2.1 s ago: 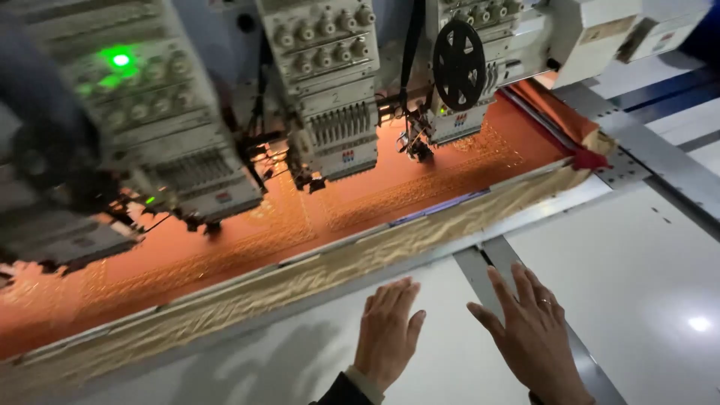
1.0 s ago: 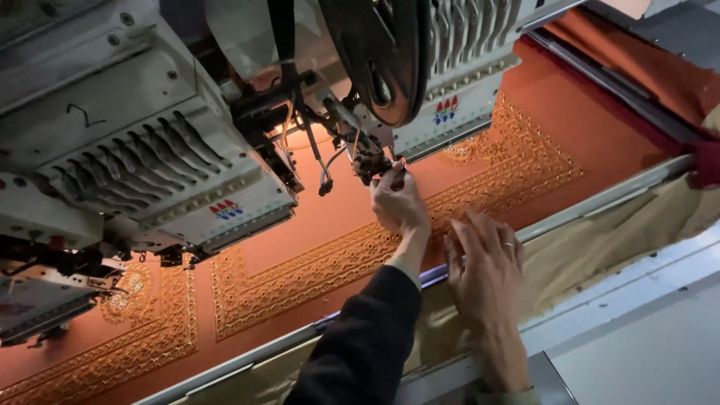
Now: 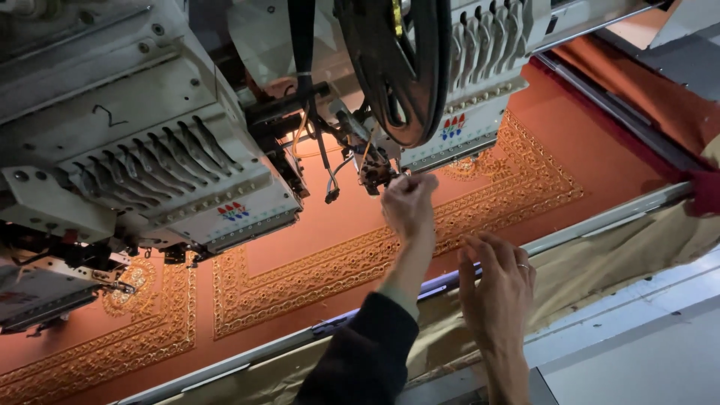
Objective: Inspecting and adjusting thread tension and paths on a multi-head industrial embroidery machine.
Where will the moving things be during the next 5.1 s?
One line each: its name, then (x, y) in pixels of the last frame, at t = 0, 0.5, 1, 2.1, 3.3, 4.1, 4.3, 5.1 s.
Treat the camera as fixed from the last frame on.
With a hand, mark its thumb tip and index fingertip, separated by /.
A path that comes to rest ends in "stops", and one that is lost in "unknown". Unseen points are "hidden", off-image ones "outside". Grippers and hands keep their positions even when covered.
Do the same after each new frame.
left hand: (433, 181)/(433, 184) (359, 262)/(360, 253) (118, 382)/(128, 367) (188, 289)/(192, 278) outside (97, 323)/(87, 315) (96, 318)/(90, 317) (56, 336)/(68, 325)
right hand: (463, 256)/(465, 239) (405, 282)/(417, 253) outside/(193, 350) (230, 349)/(236, 327) (191, 399)/(203, 361) (190, 404)/(188, 376) (197, 402)/(188, 381) (212, 386)/(212, 366)

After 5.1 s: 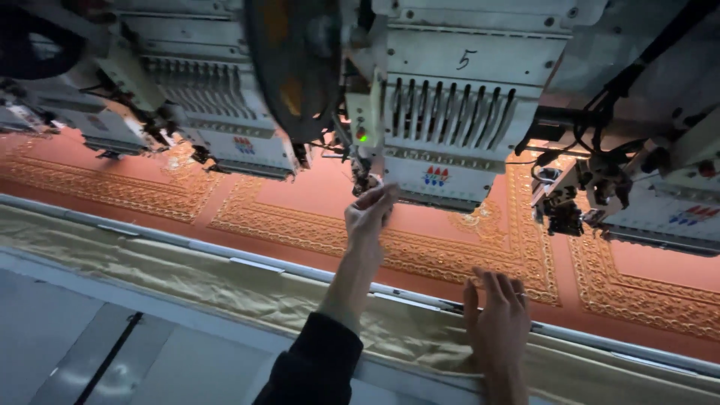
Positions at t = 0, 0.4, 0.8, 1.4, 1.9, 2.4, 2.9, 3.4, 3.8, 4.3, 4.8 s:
left hand: (396, 190)/(395, 186) (314, 388)/(331, 367) (363, 391)/(323, 340) outside outside outside outside (102, 308)/(118, 285) (220, 214)/(228, 213) (267, 186)/(271, 173) (277, 173)/(284, 167)
right hand: (470, 283)/(473, 270) (470, 276)/(476, 285) (408, 376)/(432, 334) outside outside outside outside (161, 323)/(211, 298) (234, 232)/(268, 220) (238, 238)/(257, 228) (260, 240)/(276, 229)

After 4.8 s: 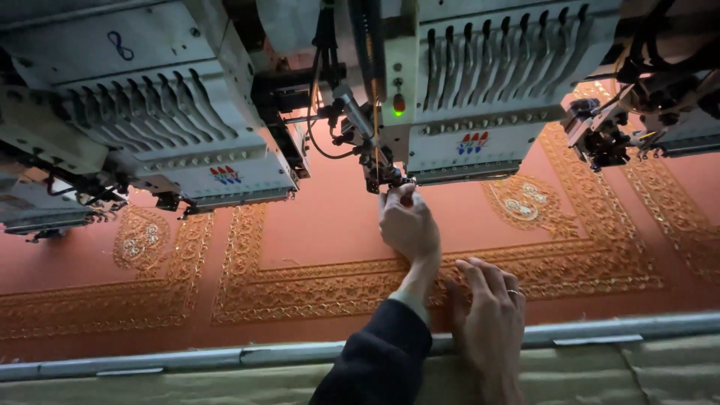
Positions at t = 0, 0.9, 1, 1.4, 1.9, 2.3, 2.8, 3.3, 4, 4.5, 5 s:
left hand: (410, 196)/(414, 187) (362, 260)/(353, 245) (345, 271)/(330, 250) (339, 252)/(325, 237) (337, 196)/(323, 187) (325, 197)/(327, 195) (327, 205)/(331, 204) (314, 228)/(313, 219) (321, 390)/(260, 354) outside unknown
right hand: (451, 282)/(458, 263) (450, 291)/(464, 261) (417, 292)/(431, 260) (390, 279)/(408, 248) (376, 275)/(389, 242) (375, 276)/(391, 240) (377, 275)/(390, 240) (387, 254)/(398, 220) outside/(357, 332) outside outside

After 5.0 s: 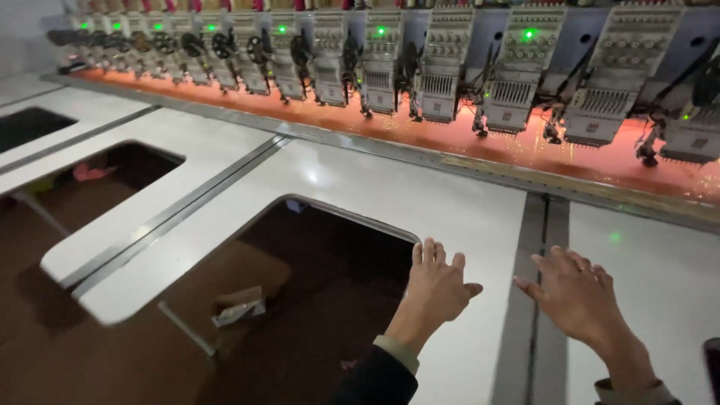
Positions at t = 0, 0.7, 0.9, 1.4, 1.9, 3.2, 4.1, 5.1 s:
left hand: (481, 285)/(456, 256) (435, 239)/(434, 218) (452, 223)/(451, 207) (483, 182)/(485, 184) (496, 166)/(495, 162) (504, 152)/(508, 155) (578, 208)/(571, 200) (587, 191)/(593, 191)
right hand: (518, 283)/(537, 260) (483, 256)/(507, 243) (483, 244)/(506, 238) (489, 204)/(503, 195) (484, 204)/(496, 190) (495, 208)/(505, 191) (620, 224)/(634, 226) (626, 230)/(630, 226)

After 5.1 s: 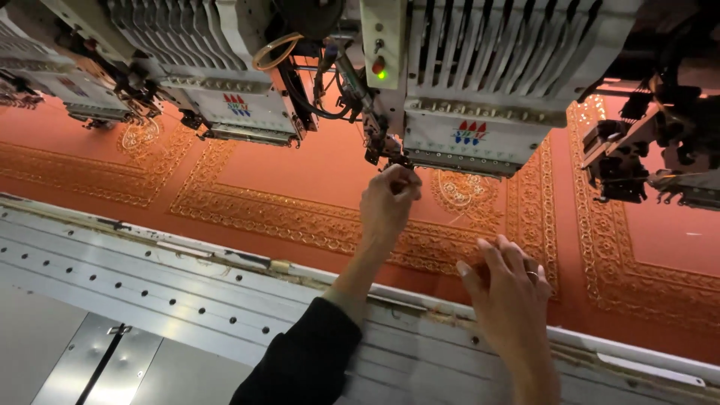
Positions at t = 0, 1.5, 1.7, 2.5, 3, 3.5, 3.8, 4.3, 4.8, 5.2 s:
left hand: (411, 189)/(422, 186) outside outside outside outside (138, 254)/(156, 254) (240, 167)/(252, 166) (301, 128)/(305, 125) (301, 129)/(303, 126) (294, 139)/(298, 140)
right hand: (462, 266)/(477, 245) outside outside outside outside (180, 303)/(228, 275) (254, 214)/(267, 189) (282, 183)/(291, 176) (287, 184)/(292, 177) (289, 185)/(296, 178)

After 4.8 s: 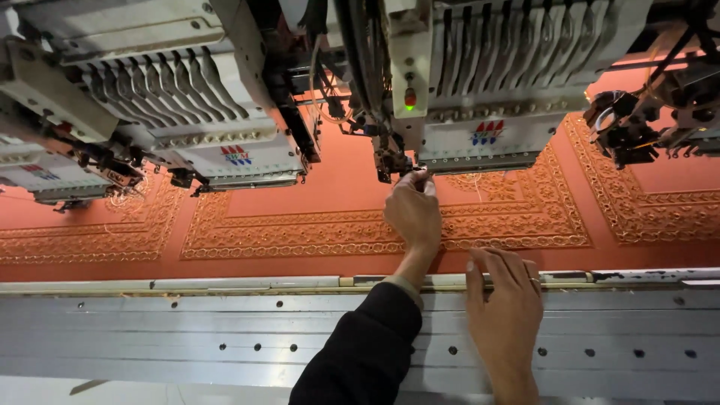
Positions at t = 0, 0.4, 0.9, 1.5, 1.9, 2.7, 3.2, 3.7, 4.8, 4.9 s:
left hand: (428, 179)/(428, 174) (432, 195)/(438, 195) (419, 187)/(425, 176) (303, 299)/(275, 277) (292, 276)/(286, 261) (321, 246)/(326, 240) (290, 233)/(291, 215) outside unknown
right hand: (472, 265)/(472, 253) (473, 265)/(474, 251) (469, 265)/(469, 252) (393, 311)/(419, 271) (397, 320)/(418, 275) (408, 330)/(416, 284) (403, 304)/(419, 251) outside/(409, 379) unknown

